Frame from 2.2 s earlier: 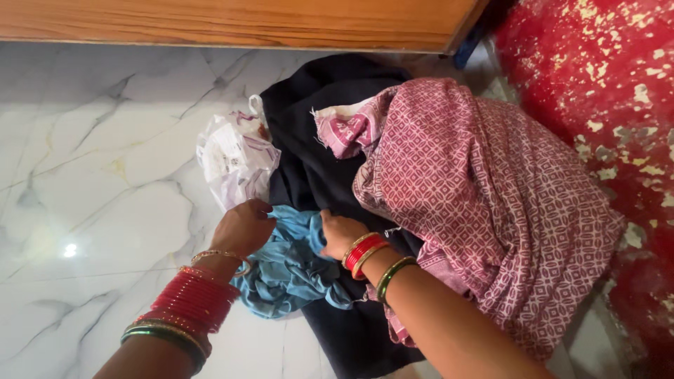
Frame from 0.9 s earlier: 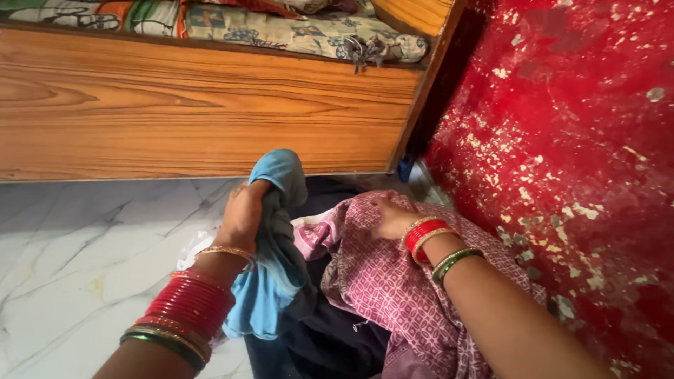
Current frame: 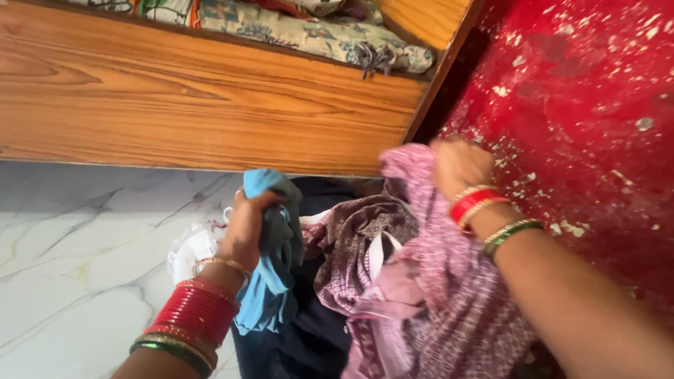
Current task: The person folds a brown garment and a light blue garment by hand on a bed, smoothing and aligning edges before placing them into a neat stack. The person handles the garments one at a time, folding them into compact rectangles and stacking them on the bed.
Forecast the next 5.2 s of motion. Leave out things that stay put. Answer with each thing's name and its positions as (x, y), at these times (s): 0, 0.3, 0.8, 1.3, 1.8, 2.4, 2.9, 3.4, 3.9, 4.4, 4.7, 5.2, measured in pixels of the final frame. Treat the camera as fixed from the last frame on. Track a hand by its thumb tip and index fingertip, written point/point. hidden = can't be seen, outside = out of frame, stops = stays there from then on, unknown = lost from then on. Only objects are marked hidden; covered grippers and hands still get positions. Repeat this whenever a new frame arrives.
light blue T-shirt: (270, 253) (290, 280) (220, 292) (190, 273) (208, 290) (236, 278) (241, 287) (242, 267) (192, 156) hidden hidden hidden
pink-brown patterned garment: (432, 279) (384, 259) (319, 264) (322, 261) (324, 271) (332, 280) (319, 285) (325, 220) outside hidden hidden hidden
left hand: (275, 197)/(269, 190) (335, 224)/(272, 181) (211, 184)/(183, 162) (195, 185)/(160, 162) (236, 193)/(207, 187) (281, 242)/(238, 203) (282, 230)/(241, 200) (270, 170)/(265, 159) outside unknown
right hand: (446, 163)/(439, 159) (320, 150)/(317, 125) (328, 188)/(365, 186) (381, 252)/(391, 265) (284, 222)/(284, 226) (313, 264)/(369, 234) (327, 233)/(323, 239) (349, 178)/(345, 181) outside unknown

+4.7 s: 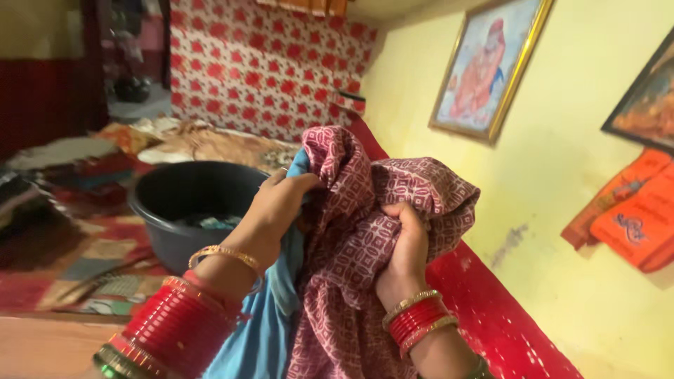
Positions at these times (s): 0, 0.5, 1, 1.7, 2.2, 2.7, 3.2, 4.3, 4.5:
light blue T-shirt: (269, 303) (203, 238) (84, 178) (65, 142) (97, 133) (135, 166) (163, 150) (165, 120) (161, 138)
pink-brown patterned garment: (358, 242) (270, 148) (97, 55) (29, 33) (87, 42) (155, 90) (181, 126) (144, 94) (144, 94)
left hand: (314, 179)/(317, 178) (236, 91)/(245, 103) (102, 38)/(123, 54) (68, 27)/(84, 38) (99, 40)/(112, 49) (133, 93)/(136, 103) (162, 98)/(166, 104) (134, 72)/(144, 74) (123, 85)/(126, 88)
right hand: (390, 203)/(381, 203) (332, 102)/(331, 107) (203, 50)/(197, 55) (141, 32)/(143, 33) (164, 40)/(164, 41) (198, 91)/(202, 95) (216, 128)/(218, 129) (172, 142)/(183, 147) (193, 127)/(190, 127)

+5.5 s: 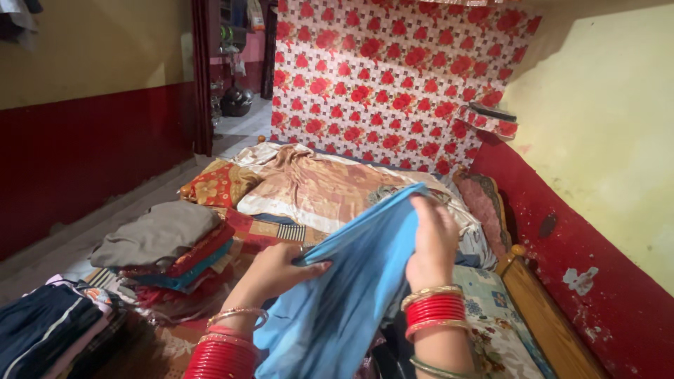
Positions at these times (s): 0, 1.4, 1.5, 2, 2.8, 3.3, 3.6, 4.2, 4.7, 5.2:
light blue T-shirt: (339, 295) (387, 309) (401, 311) (398, 306) (397, 316) (370, 310) (361, 307) (351, 308) (349, 314) (362, 311)
left hand: (325, 271)/(309, 268) (316, 252)/(315, 248) (323, 263)/(323, 259) (371, 338)/(362, 323) (347, 277)/(340, 262) (311, 242)/(317, 246) (301, 220)/(307, 227) (349, 232)/(351, 239) (345, 212)/(363, 241) (369, 244)/(362, 234)
right hand: (417, 198)/(416, 199) (458, 222)/(460, 218) (458, 218)/(459, 212) (451, 209)/(450, 203) (479, 219)/(478, 216) (507, 245)/(493, 244) (452, 243)/(444, 246) (364, 231)/(366, 235) (361, 244)/(367, 234) (380, 243)/(367, 238)

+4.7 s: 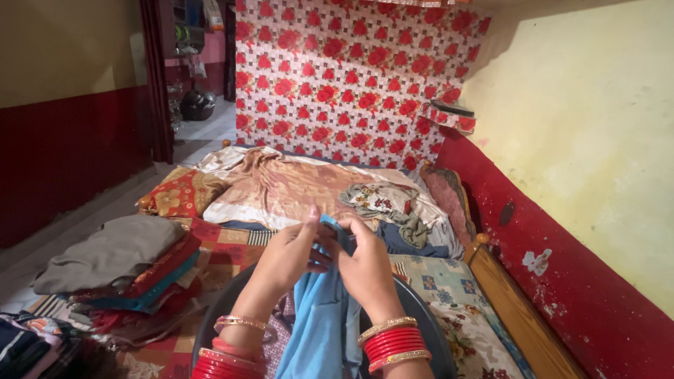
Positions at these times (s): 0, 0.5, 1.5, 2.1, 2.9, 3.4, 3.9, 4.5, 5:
light blue T-shirt: (319, 311) (331, 307) (313, 288) (297, 276) (304, 241) (341, 246) (338, 235) (343, 237) (326, 266)
left hand: (309, 213)/(330, 239) (335, 242)/(328, 233) (332, 205)/(313, 204) (336, 179)/(311, 181) (276, 143)/(247, 157) (292, 174)/(264, 184) (279, 155)/(263, 157) (279, 146)/(289, 157) (294, 226)/(302, 194)
right hand: (327, 242)/(333, 232) (345, 239)/(333, 236) (365, 269)/(374, 259) (324, 294)/(337, 271) (402, 224)/(403, 217) (440, 201)/(440, 185) (429, 211)/(423, 207) (451, 186)/(443, 183) (433, 215)/(420, 210)

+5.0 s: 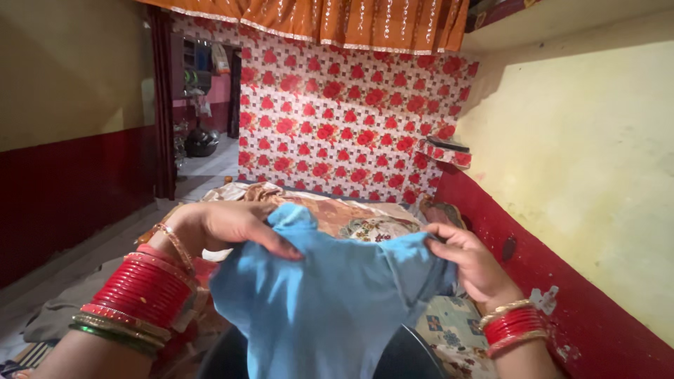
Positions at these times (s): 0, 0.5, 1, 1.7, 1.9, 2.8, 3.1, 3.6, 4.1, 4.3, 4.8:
light blue T-shirt: (326, 293) (304, 286) (300, 274) (324, 321) (328, 324) (328, 312) (327, 307) (320, 329) (329, 323) (343, 333) (322, 322)
left hand: (296, 254)/(303, 222) (279, 185)/(299, 202) (268, 187)/(288, 196) (285, 258)/(298, 288) (314, 271)/(310, 295) (310, 310)/(342, 341) (289, 278)/(316, 293) (287, 259)/(306, 264) (287, 281)/(297, 303) (315, 301)/(330, 321) (309, 299)/(282, 290)
right hand: (430, 241)/(417, 237) (396, 276)/(332, 282) (333, 300)/(311, 306) (354, 265)/(335, 264) (344, 273)/(335, 269) (348, 245)/(340, 233) (356, 241)/(352, 215) (316, 284)/(323, 256) (353, 270)/(349, 265) (356, 283)/(347, 277) (353, 289)/(361, 281)

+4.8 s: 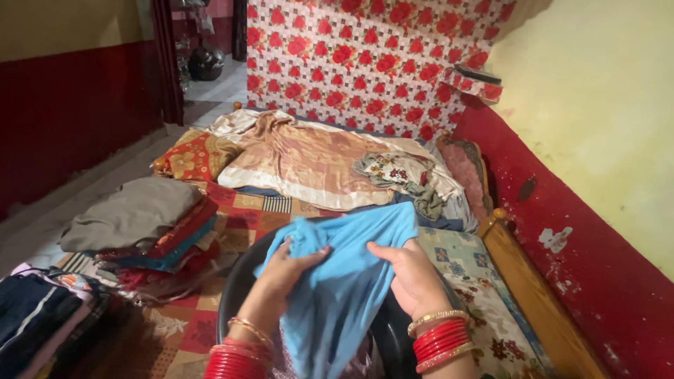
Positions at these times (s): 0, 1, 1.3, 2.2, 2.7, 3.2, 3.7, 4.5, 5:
light blue T-shirt: (337, 276) (352, 248) (352, 247) (349, 237) (345, 239) (324, 257) (308, 270) (321, 246) (341, 261)
left hand: (324, 253)/(294, 241) (259, 197)/(267, 189) (241, 191)/(242, 190) (212, 179)/(228, 164) (207, 173)/(203, 167) (218, 168)/(223, 173) (323, 183)/(329, 204) (286, 241)/(274, 234) (299, 272)/(271, 267)
right hand: (373, 245)/(380, 236) (479, 215)/(467, 212) (513, 210)/(500, 207) (507, 197)/(498, 196) (542, 195)/(525, 187) (435, 199)/(431, 192) (326, 208)/(331, 189) (367, 176)/(357, 171) (385, 181)/(384, 185)

